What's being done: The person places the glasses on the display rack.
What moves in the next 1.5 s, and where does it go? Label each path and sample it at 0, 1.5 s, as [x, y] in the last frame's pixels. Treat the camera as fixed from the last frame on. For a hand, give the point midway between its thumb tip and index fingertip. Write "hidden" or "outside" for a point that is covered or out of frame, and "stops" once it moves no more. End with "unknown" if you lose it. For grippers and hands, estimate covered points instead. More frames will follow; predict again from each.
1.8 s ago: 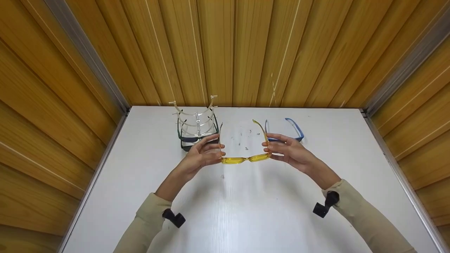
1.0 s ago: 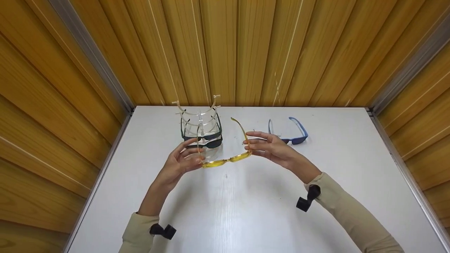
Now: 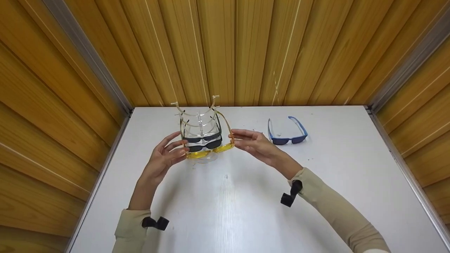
yellow-tinted glasses: [212, 150] [203, 129]
left hand: [186, 143] [184, 128]
right hand: [238, 140] [228, 121]

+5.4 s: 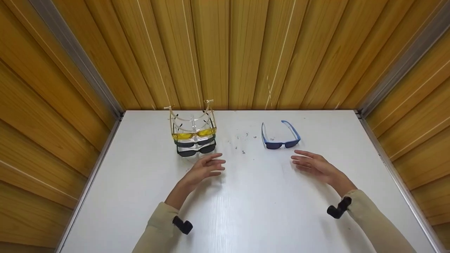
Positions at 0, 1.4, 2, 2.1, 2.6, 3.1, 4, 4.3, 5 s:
blue-framed sunglasses: [283, 144] [283, 144] [283, 144] [283, 145] [278, 149] [262, 163] [245, 192] stops
left hand: [226, 163] [262, 142] [269, 141] [269, 141] [263, 145] [243, 160] [225, 184] [223, 182] [226, 175]
right hand: [301, 158] [310, 142] [304, 141] [304, 142] [301, 146] [287, 160] [275, 191] [274, 190] [271, 182]

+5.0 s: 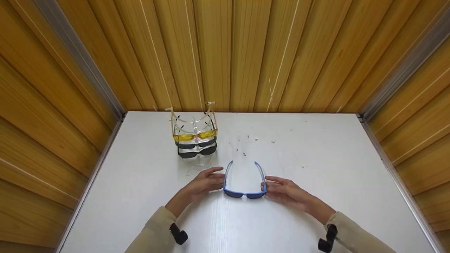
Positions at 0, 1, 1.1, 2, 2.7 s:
blue-framed sunglasses: [245, 195] [245, 196] [245, 196] [243, 181] [231, 156]
left hand: [226, 177] [229, 181] [228, 181] [223, 166] [209, 143]
right hand: [271, 185] [270, 185] [270, 184] [270, 167] [260, 141]

